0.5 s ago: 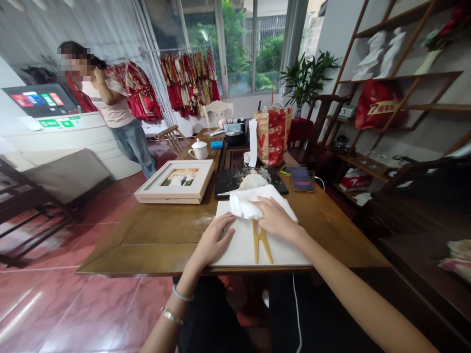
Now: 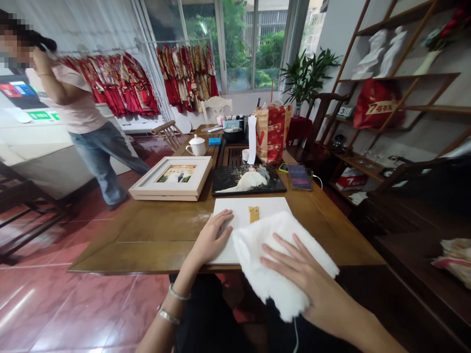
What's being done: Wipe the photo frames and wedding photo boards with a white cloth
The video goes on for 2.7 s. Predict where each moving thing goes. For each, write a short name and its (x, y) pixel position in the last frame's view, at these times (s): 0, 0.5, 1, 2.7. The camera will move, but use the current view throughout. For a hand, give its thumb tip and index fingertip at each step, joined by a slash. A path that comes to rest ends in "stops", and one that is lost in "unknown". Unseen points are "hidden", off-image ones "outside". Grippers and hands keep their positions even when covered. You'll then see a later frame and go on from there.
white cloth: (283, 260) (313, 209) (319, 214) hidden
small white wedding photo board with yellow stand: (254, 227) (258, 230) (252, 233) (309, 223)
left hand: (231, 227)/(236, 217) (226, 229)/(211, 218) (218, 231)/(212, 219) (229, 185)/(219, 181)
right hand: (292, 286)/(260, 258) (311, 224)/(297, 206) (268, 268)/(256, 241) (333, 226)/(327, 218)

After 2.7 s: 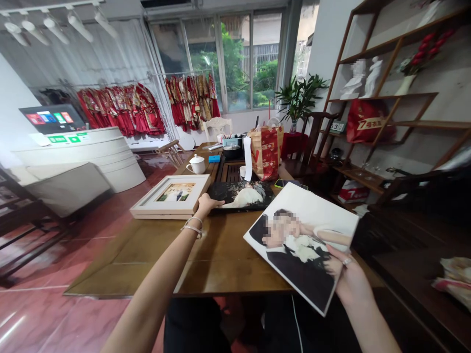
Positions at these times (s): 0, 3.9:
small white wedding photo board with yellow stand: (302, 242) (246, 199)
large dark wedding photo board: (241, 196) (225, 273)
left hand: (226, 204)/(216, 199) (175, 293)/(169, 272)
right hand: (325, 245)/(320, 237) (358, 215)/(349, 211)

